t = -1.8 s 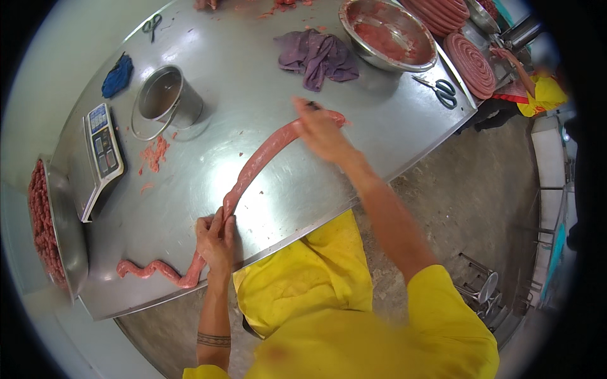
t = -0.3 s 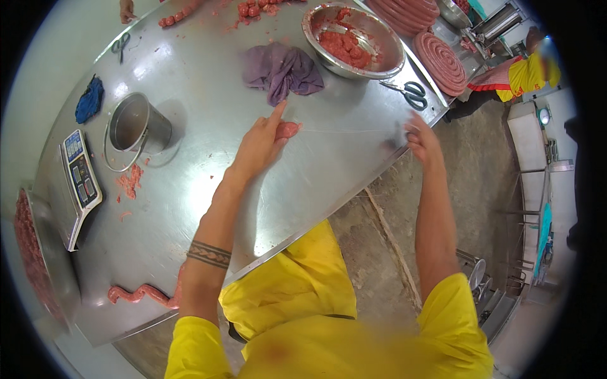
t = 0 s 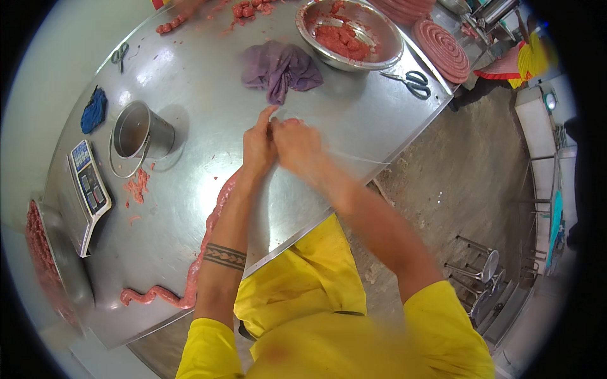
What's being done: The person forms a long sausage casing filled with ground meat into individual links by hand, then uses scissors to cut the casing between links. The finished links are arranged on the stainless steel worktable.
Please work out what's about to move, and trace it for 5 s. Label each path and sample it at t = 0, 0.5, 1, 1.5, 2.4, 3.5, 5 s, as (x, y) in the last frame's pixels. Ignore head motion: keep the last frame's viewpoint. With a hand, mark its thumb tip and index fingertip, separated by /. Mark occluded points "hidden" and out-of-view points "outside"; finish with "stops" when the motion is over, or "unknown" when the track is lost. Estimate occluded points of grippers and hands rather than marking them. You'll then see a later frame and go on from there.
long pink meat-filled sausage: (215, 214) (222, 193) (277, 125) (213, 221) (269, 141) (208, 233) (191, 270)
thin white string: (356, 158) (352, 202) (331, 145) (337, 174) (345, 190) (354, 194) (344, 154)
left hand: (284, 130)/(276, 111) (290, 140)/(294, 135) (276, 146)/(282, 130) (265, 146)/(257, 129) (270, 157)/(270, 153) (258, 160)/(250, 154) (254, 168)/(258, 157)
right hand: (289, 151)/(286, 124) (422, 264)/(417, 261) (455, 199)/(463, 183) (270, 177)/(265, 146) (426, 258)/(427, 256) (431, 243)/(427, 243) (457, 185)/(465, 169)

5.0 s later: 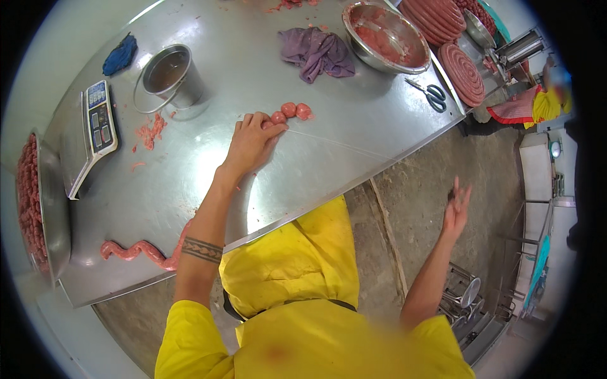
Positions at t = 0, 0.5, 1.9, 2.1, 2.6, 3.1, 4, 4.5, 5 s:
long pink meat-filled sausage: (187, 227) (205, 214) (193, 227) (192, 227) (268, 126) (191, 225) (196, 223) (191, 228) (204, 220)
thin white string: (356, 150) (334, 189) (365, 250) (370, 164) (360, 183) hidden hidden (329, 144) hidden
left hand: (276, 137)/(283, 127) (263, 136)/(255, 121) (276, 149)/(275, 144) (273, 151)/(277, 146) (267, 140)/(270, 138) (267, 142)/(271, 140) (259, 150)/(254, 151) (242, 173)/(227, 142) (246, 162)/(241, 159)
right hand: (457, 197)/(466, 185) (265, 166)/(265, 140) (451, 255)/(451, 251) (465, 207)/(469, 191) (445, 256)/(443, 253) (450, 238)/(452, 228) (424, 272)/(421, 274) (381, 132)/(388, 119) (391, 250)/(388, 244)

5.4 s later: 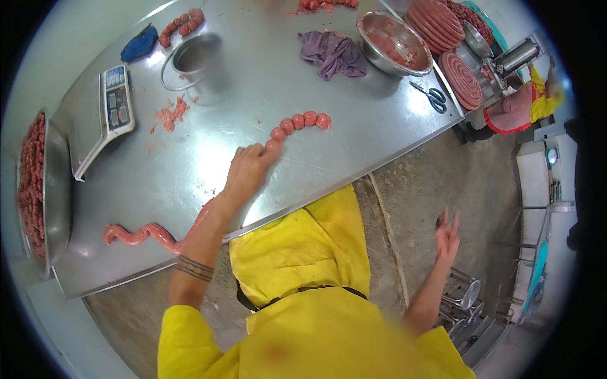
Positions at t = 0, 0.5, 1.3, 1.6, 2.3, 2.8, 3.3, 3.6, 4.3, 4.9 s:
long pink meat-filled sausage: (207, 209) (223, 196) (223, 199) (221, 201) (220, 204) (229, 182) (230, 182) (227, 184) stops
thin white string: hidden hidden (361, 138) hidden hidden hidden (349, 139) (356, 156) (357, 152) (388, 179)
left hand: (269, 161)/(273, 157) (271, 164)/(266, 164) (273, 167)/(268, 170) (265, 166)/(262, 171) (271, 181)/(267, 179) (282, 132)/(278, 134) (284, 126)/(269, 111) (290, 131)/(275, 121) (288, 126)/(276, 125) (288, 131)/(274, 122)
right hand: (451, 224)/(456, 210) (276, 184)/(264, 161) (374, 130)/(381, 118) (321, 217)/(311, 183) (383, 168)/(387, 147) (390, 217)/(395, 200) (392, 122)/(401, 108) (308, 196)/(304, 158) (428, 141)/(425, 135) (436, 228)/(434, 225)

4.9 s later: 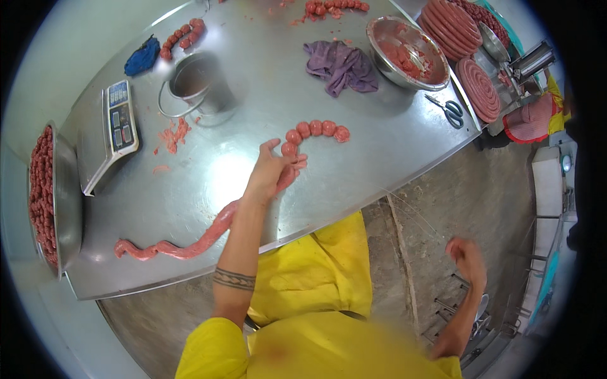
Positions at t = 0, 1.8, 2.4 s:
long pink meat-filled sausage: (232, 209) (235, 211) (244, 171)
thin white string: (398, 199) (341, 204) (332, 177)
left hand: (293, 154)/(280, 141) (186, 267)/(177, 255) (176, 240)/(162, 232)
right hand: (444, 253)/(442, 250) (461, 234)/(465, 231) (368, 120)/(362, 108)

